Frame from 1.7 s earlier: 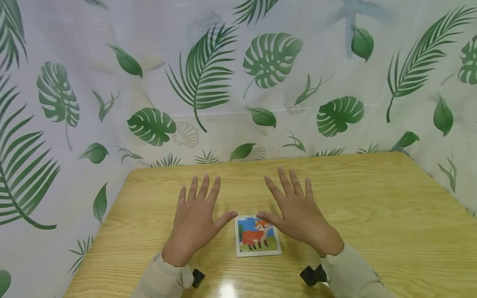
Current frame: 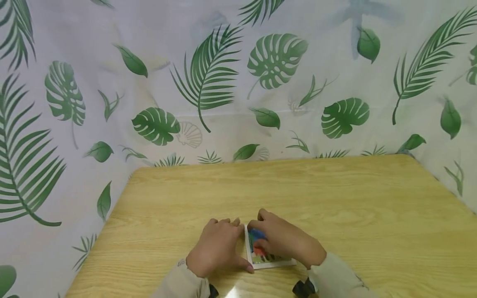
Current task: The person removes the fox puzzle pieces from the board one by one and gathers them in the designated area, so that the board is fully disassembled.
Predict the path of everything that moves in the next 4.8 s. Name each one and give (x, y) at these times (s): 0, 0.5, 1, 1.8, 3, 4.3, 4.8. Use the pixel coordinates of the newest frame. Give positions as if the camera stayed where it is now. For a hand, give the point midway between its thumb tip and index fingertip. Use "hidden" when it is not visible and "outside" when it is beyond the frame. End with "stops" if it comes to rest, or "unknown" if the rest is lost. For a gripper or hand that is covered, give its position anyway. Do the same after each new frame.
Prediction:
blue sky and treetop puzzle piece: (254, 233) (254, 233) (254, 233) (253, 230) (299, 218) hidden (303, 219)
right hand: (257, 229) (256, 228) (257, 229) (256, 224) (298, 209) (283, 213) (262, 230)

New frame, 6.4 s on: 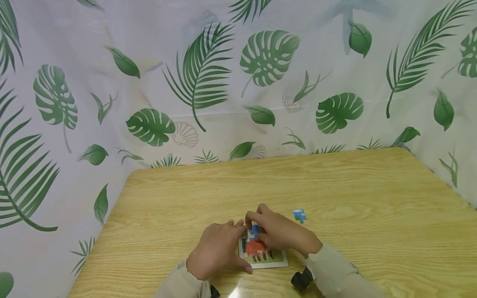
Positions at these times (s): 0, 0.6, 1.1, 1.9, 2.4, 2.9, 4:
white square fox puzzle board: (262, 245) (261, 245) (257, 247) (253, 246) (253, 246) (253, 245) (248, 245)
blue sky and fox ear puzzle piece: (256, 230) (260, 220) (288, 209) (316, 206) (312, 211) stops
right hand: (258, 226) (262, 214) (287, 207) (314, 204) (311, 207) (312, 206) (271, 213)

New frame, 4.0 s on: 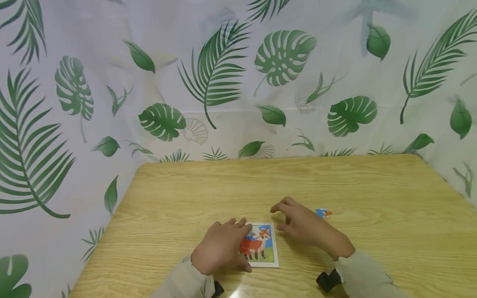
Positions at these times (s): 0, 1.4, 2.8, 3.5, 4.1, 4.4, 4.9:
fox face puzzle piece: (265, 231) hidden (288, 209) (329, 206) (342, 209) (342, 211) hidden
right hand: (279, 213) (265, 228) (283, 205) (322, 203) (334, 207) (335, 211) (333, 204)

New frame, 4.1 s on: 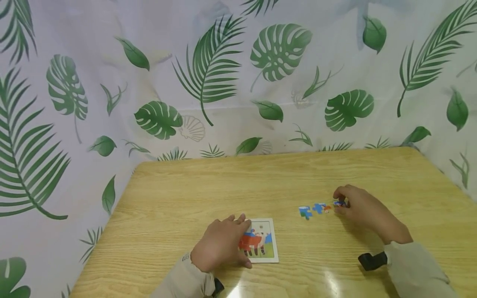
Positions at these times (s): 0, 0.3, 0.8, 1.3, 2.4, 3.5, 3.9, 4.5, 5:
white square fox puzzle board: (254, 240) (254, 241) (256, 240) (261, 238) (268, 232) stops
dark green and orange puzzle piece: hidden hidden hidden (253, 237) (253, 237) (257, 233) (258, 235) (260, 226) (276, 225)
right hand: (333, 202) (333, 206) (331, 199) (303, 203) (261, 227) (260, 226) (261, 231) (264, 221) (280, 216)

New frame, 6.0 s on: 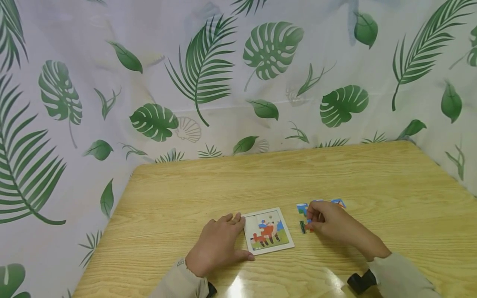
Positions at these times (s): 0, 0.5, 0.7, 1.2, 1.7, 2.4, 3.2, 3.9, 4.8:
orange fox body puzzle piece: (266, 228) (266, 228) (266, 228) (266, 228) (266, 228) (262, 232) (266, 227) (277, 227) (318, 218)
right hand: (308, 218) (308, 220) (308, 220) (295, 215) (267, 220) (265, 223) (266, 220) (278, 217) (315, 207)

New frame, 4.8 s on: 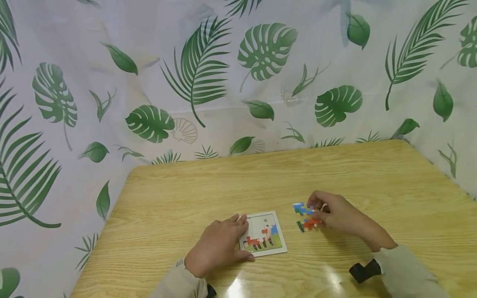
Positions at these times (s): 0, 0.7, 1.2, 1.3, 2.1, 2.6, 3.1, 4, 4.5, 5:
white square fox puzzle board: (261, 233) (262, 234) (261, 233) (261, 233) (253, 237) (250, 237) stops
orange fox body puzzle piece: (314, 217) (325, 221) stops
blue and green fox chest puzzle piece: (273, 230) (273, 230) (273, 230) (273, 230) (273, 230) (273, 230) (273, 230) (273, 230) (259, 238) (260, 234)
right hand: (311, 206) (323, 208) (322, 210) (322, 210) (321, 211) (317, 209) (293, 209) (262, 229) stops

